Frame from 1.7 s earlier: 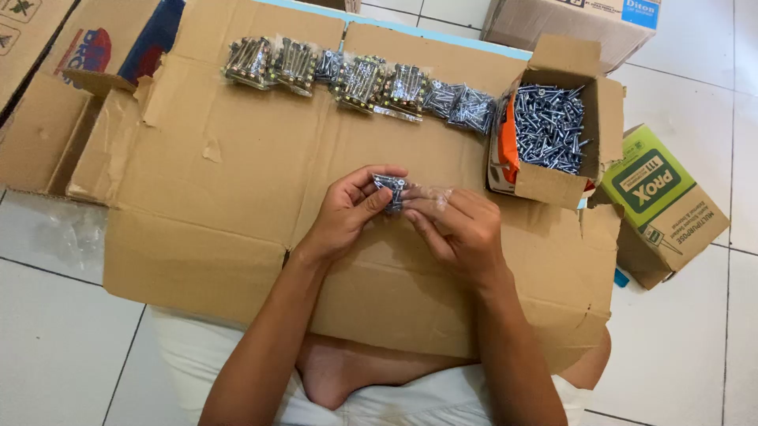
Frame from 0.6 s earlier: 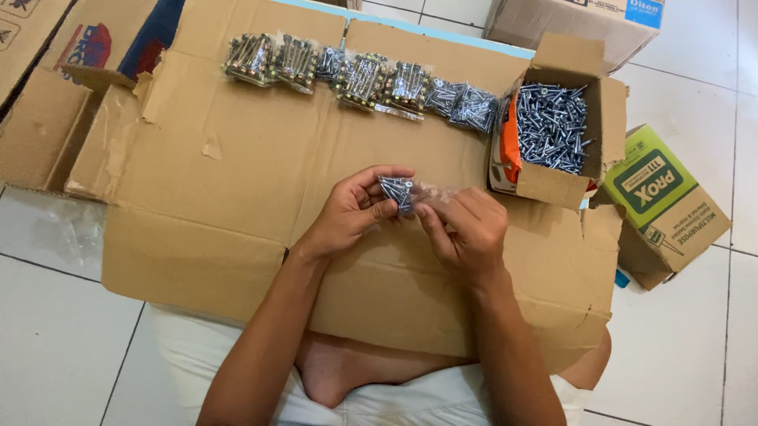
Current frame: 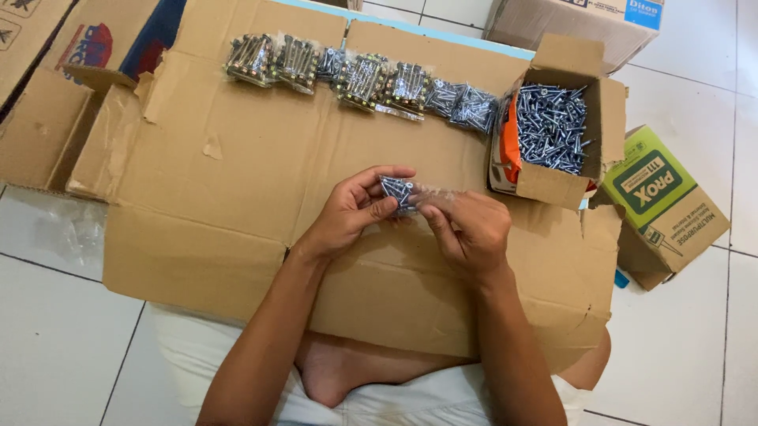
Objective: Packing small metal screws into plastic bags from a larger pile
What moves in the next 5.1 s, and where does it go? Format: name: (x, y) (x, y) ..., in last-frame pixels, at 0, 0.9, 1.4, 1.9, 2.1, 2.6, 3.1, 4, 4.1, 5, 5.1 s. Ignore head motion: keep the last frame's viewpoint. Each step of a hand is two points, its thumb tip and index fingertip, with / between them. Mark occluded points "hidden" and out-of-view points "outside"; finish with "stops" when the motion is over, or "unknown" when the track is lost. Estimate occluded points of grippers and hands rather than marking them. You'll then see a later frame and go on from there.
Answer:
small clear plastic bag of screws: (402, 194) (399, 192) (397, 190) (397, 189) (395, 189) (401, 195) (395, 193) (378, 175) (376, 174) (382, 184) (394, 200)
small metal screw: hidden hidden hidden hidden hidden hidden hidden hidden hidden (544, 189) (491, 204)
left hand: (395, 201)/(406, 170) (395, 197)/(404, 167) (394, 196)/(401, 166) (394, 196)/(401, 166) (395, 195)/(404, 165) (397, 199)/(409, 171) (395, 202)/(405, 173) (364, 182)/(380, 157) (363, 182)/(378, 158) (373, 192)/(384, 165) (388, 208)/(397, 180)
right hand: (421, 204)/(417, 205) (414, 198)/(414, 200) (410, 196)/(405, 194) (413, 195)/(414, 202) (411, 198)/(407, 203) (431, 195)/(426, 204) (425, 192)/(413, 203) (556, 153)/(566, 151) (558, 150)/(565, 151) (548, 196)/(542, 184) (495, 204)/(501, 201)

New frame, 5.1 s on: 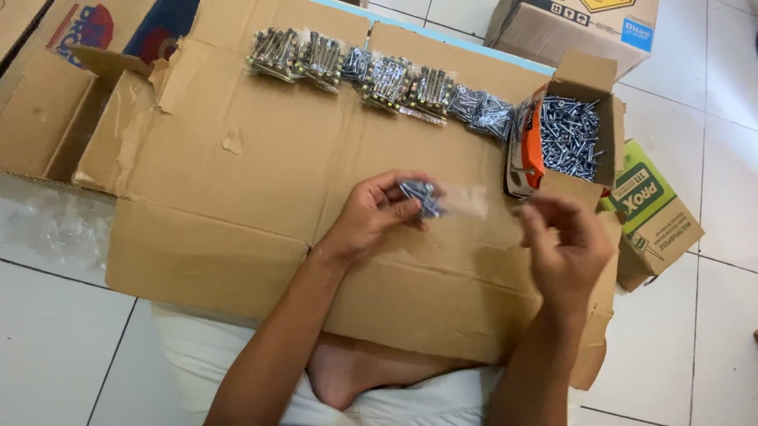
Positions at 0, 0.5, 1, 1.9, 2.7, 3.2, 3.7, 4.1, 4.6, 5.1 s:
small metal screw: (521, 204) (473, 219) hidden hidden hidden hidden hidden hidden hidden hidden
right hand: (526, 204)/(532, 201) (485, 223)/(484, 220) (441, 221)/(439, 213) (432, 210)/(437, 209) (430, 213)/(447, 208) (440, 213)/(441, 213) (457, 207)/(456, 211) (454, 204)/(453, 207) (461, 207)/(459, 211) (436, 205)/(439, 200)

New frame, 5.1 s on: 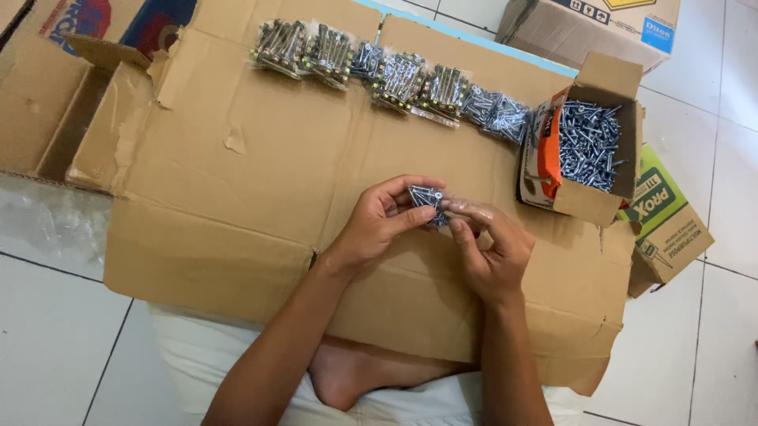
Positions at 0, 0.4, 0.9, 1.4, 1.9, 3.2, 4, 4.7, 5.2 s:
small clear plastic bag of screws: (431, 204) (432, 204) (432, 204) (435, 204) (431, 203) (459, 86) (469, 98) (476, 107) (478, 116)
small metal screw: hidden hidden hidden hidden hidden hidden (572, 96) (520, 110) (512, 118)
left hand: (433, 212)/(438, 180) (434, 213)/(438, 180) (434, 213)/(438, 182) (436, 212)/(440, 182) (433, 208)/(439, 180) (457, 82)/(469, 57) (468, 120)/(472, 78) (470, 128)/(480, 88) (476, 139)/(486, 100)
right hand: (445, 211)/(448, 206) (451, 211)/(446, 206) (452, 212)/(444, 209) (460, 209)/(450, 204) (466, 220)/(460, 215) (581, 145)/(585, 137) (575, 105)/(588, 97) (529, 110)/(530, 110) (524, 120)/(527, 118)

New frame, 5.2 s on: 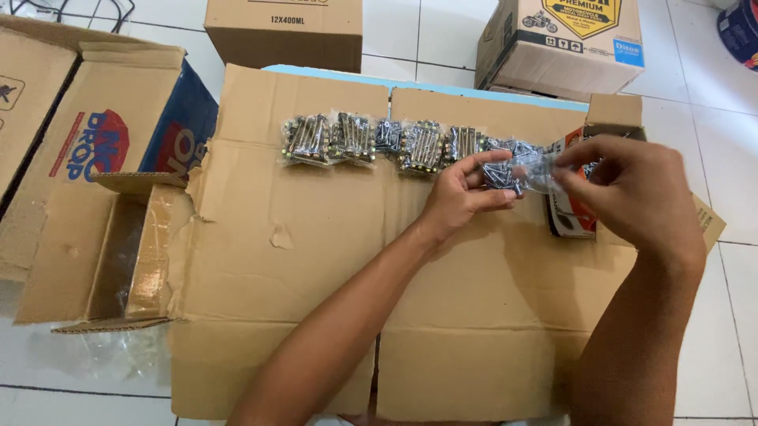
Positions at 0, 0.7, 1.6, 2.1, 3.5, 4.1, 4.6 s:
small clear plastic bag of screws: (509, 174) (503, 170) (503, 168) (504, 168) (508, 188) (480, 254) (471, 258)
left hand: (512, 195)/(510, 155) (507, 189)/(504, 152) (509, 189)/(509, 152) (510, 189)/(512, 154) (507, 213)/(504, 164) (487, 278)/(474, 231) (478, 277)/(464, 237)
right hand: (558, 174)/(561, 172) (557, 163)/(564, 161) (525, 179)/(520, 171) (523, 174)/(527, 169) (428, 396)/(421, 387) outside outside

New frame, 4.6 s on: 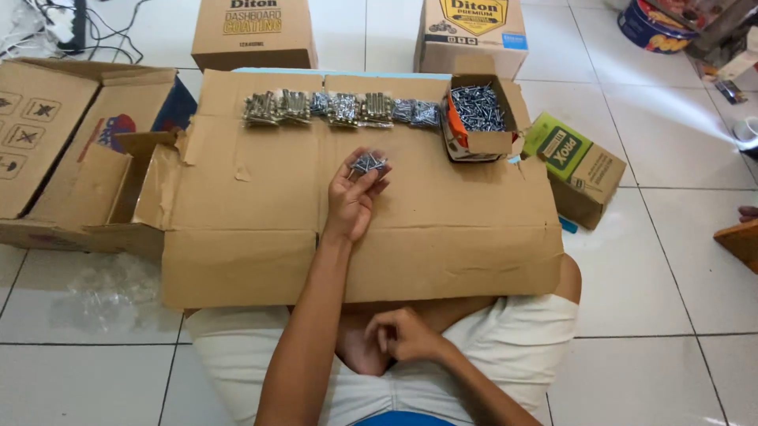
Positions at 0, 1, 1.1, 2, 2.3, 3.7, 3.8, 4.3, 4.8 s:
small clear plastic bag of screws: (370, 163) (362, 166) (362, 168) (374, 172) (376, 173) (371, 174) (371, 172) (374, 172) (353, 162)
left hand: (374, 174)/(365, 151) (362, 170)/(355, 149) (360, 171)/(355, 150) (375, 180)/(370, 155) (377, 182)/(373, 155) (372, 178)/(373, 154) (371, 179)/(373, 154) (373, 178)/(375, 154) (344, 168)/(348, 146)
right hand: (397, 344)/(368, 343) (471, 107)/(479, 107) (473, 109)/(482, 107) (439, 155)/(439, 141) (414, 169)/(405, 160) (381, 165)/(374, 165) (381, 167)/(374, 167) (386, 165)/(382, 164) (480, 104)/(506, 99)

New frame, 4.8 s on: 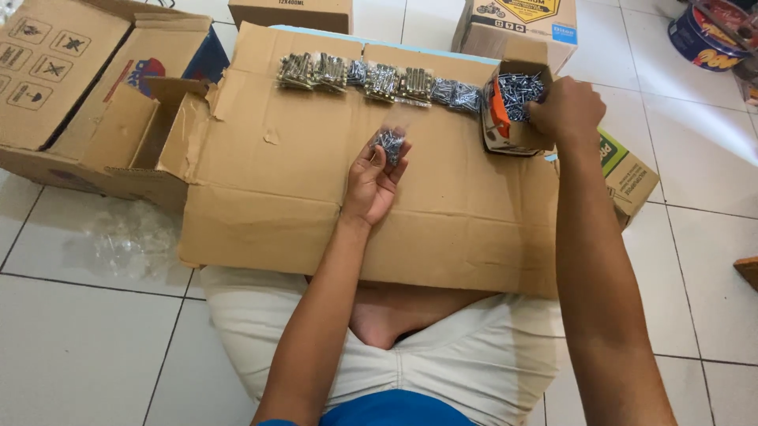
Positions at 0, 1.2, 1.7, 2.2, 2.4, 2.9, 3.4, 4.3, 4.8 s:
small clear plastic bag of screws: (390, 144) (404, 152) (405, 150) (405, 150) (404, 151) (403, 151) (405, 152) stops
left hand: (381, 149)/(386, 128) (402, 161)/(399, 133) (401, 160)/(399, 134) (401, 159)/(400, 133) (401, 160)/(399, 134) (401, 159)/(399, 133) (403, 162)/(402, 134) (406, 162)/(408, 136) (408, 164)/(409, 139)
right hand: (526, 105)/(554, 105) (529, 108)/(532, 109) (530, 110)/(533, 108) (534, 112)/(541, 113) (528, 109)/(544, 109) (537, 111)/(547, 113) (547, 103)/(546, 97) (453, 146)/(429, 141) (423, 159)/(420, 154)

